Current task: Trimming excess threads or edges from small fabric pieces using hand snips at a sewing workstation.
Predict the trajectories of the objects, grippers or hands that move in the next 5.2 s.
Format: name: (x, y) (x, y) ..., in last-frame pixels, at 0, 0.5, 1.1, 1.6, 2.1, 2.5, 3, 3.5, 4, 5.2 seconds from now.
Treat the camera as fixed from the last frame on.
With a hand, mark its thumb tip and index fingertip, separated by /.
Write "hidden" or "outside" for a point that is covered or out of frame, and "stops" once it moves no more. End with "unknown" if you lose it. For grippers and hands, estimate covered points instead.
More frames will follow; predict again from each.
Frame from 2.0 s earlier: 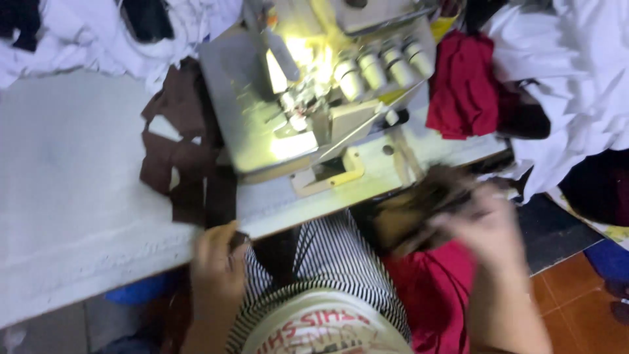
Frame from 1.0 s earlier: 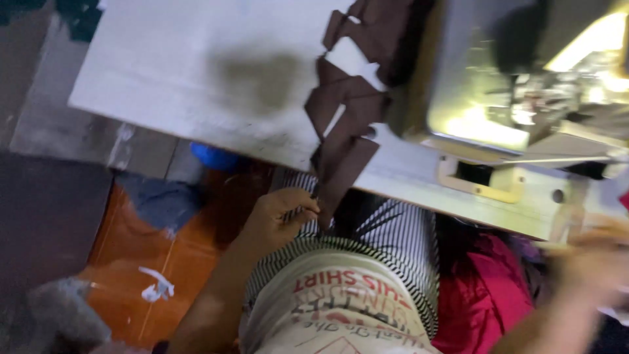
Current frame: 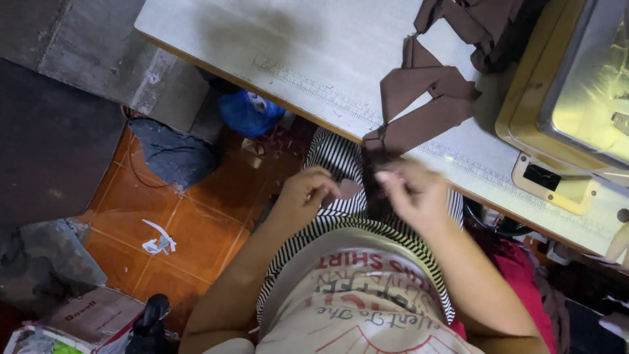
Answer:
chain of stitched brown fabric strips: (429, 88) (427, 82) (428, 90) (432, 90) (442, 82) (445, 86) (449, 76) (445, 82) (446, 84) (441, 88)
small thread snips: (378, 210) (376, 225) (378, 180) (414, 147) (394, 203) (388, 211) (383, 219) (420, 210) (395, 181) (397, 206)
handful of small brown fabric pieces: (344, 189) (358, 180) (354, 192) (356, 188) (364, 191) (358, 192) (372, 187) (326, 188) (366, 194) (362, 194)
left hand: (330, 186)/(338, 193) (377, 178)/(373, 173) (360, 193)/(355, 186) (352, 180)/(355, 190) (380, 189)/(374, 178) (363, 191)/(360, 179) (381, 174)/(387, 176) (331, 184)/(336, 184) (379, 199)/(370, 189) (384, 214)/(374, 194)
right hand: (367, 179)/(380, 176) (378, 226)/(375, 221) (383, 179)/(374, 188) (394, 171)/(414, 143) (377, 210)/(382, 206) (393, 170)/(396, 167) (382, 222)/(378, 215) (400, 208)/(404, 209) (400, 179)/(391, 190) (386, 210)/(392, 208)

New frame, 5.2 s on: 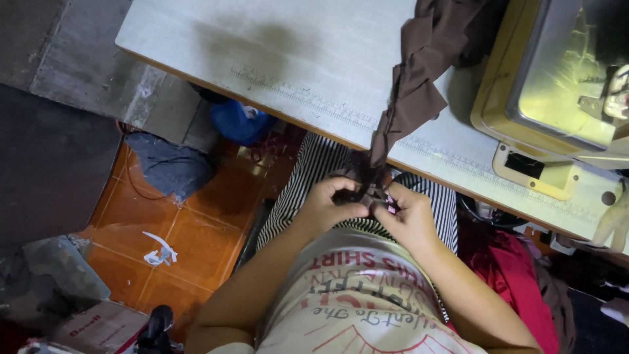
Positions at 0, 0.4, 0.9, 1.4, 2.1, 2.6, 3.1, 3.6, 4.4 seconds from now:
small thread snips: (383, 202) (380, 194) (404, 168) (371, 215) (372, 191) (378, 196) (403, 174) (375, 211) (395, 165)
handful of small brown fabric pieces: (348, 192) (344, 194) (338, 196) (355, 194) (343, 202) (330, 207) (320, 201) (355, 188) (354, 192)
left hand: (370, 211)/(361, 192) (356, 201)/(354, 199) (330, 189)/(327, 178) (359, 175)/(369, 172) (351, 207)/(347, 200) (334, 216)/(334, 212) (316, 202)/(316, 179) (369, 181)/(364, 175) (353, 176)/(366, 180)
right hand: (373, 206)/(379, 204) (384, 192)/(373, 199) (380, 175)/(393, 160) (371, 223)/(378, 215) (373, 186)/(371, 203) (375, 187)/(367, 203) (377, 182)/(393, 164) (368, 220)/(370, 204) (390, 177)/(407, 164)

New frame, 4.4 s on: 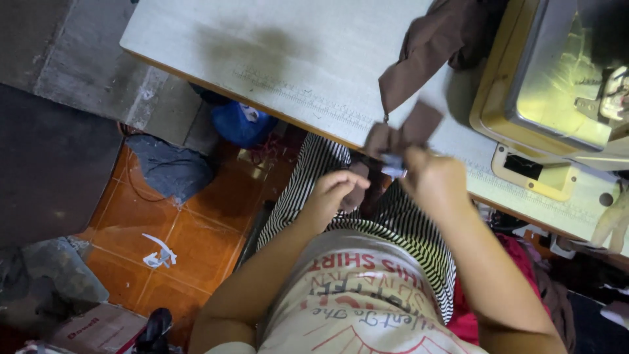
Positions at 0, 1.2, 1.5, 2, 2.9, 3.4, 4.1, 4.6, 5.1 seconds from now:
chain of stitched brown fabric strips: (415, 81) (418, 86) (430, 94) (426, 83) (420, 81) (422, 76) (429, 77) (430, 80) (438, 77)
small thread snips: (394, 165) (382, 180) (373, 220) (368, 174) (369, 177) (416, 126) hidden hidden (376, 210)
handful of small brown fabric pieces: (354, 192) (347, 191) (356, 185) (331, 199) (348, 192) (339, 189) (355, 188) (335, 199) (356, 191)
left hand: (353, 176)/(366, 180) (343, 180)/(358, 177) (371, 183)/(363, 185) (331, 200)/(332, 192) (358, 196)/(354, 192) (330, 181)/(336, 176) (365, 180)/(363, 182) (326, 193)/(325, 173) (369, 183)/(367, 179)
right hand: (389, 177)/(406, 164) (392, 186)/(396, 177) (357, 219)/(359, 209) (366, 176)/(363, 185) (371, 175)/(370, 190) (419, 142)/(429, 119) (368, 226)/(373, 222) (373, 172)/(380, 167) (369, 215)/(371, 203)

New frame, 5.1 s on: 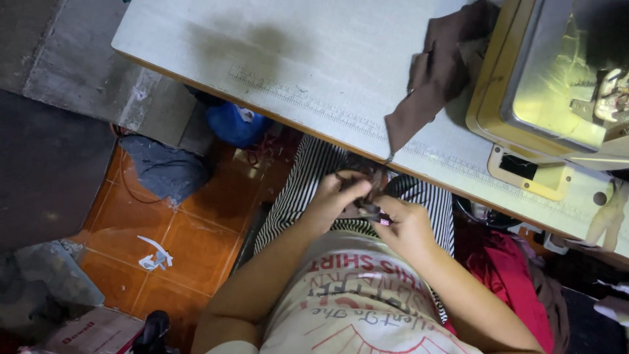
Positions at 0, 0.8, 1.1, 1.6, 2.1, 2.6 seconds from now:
chain of stitched brown fabric strips: (435, 81) (423, 88) (425, 94) (417, 94) (413, 109) (416, 95)
small thread snips: (374, 212) (394, 163) (374, 213) (369, 182) (394, 184) (393, 164)
handful of small brown fabric pieces: (354, 194) (340, 199) (350, 195) (336, 201) (358, 194) (354, 188)
left hand: (366, 186)/(364, 182) (341, 188)/(352, 192) (364, 184)/(356, 177) (333, 198)/(329, 191) (365, 175)/(369, 170) (366, 186)/(353, 181)
right hand: (366, 218)/(368, 206) (390, 177)/(405, 148) (364, 219)/(368, 207) (369, 176)/(363, 186) (390, 193)/(394, 182) (402, 173)/(403, 157)

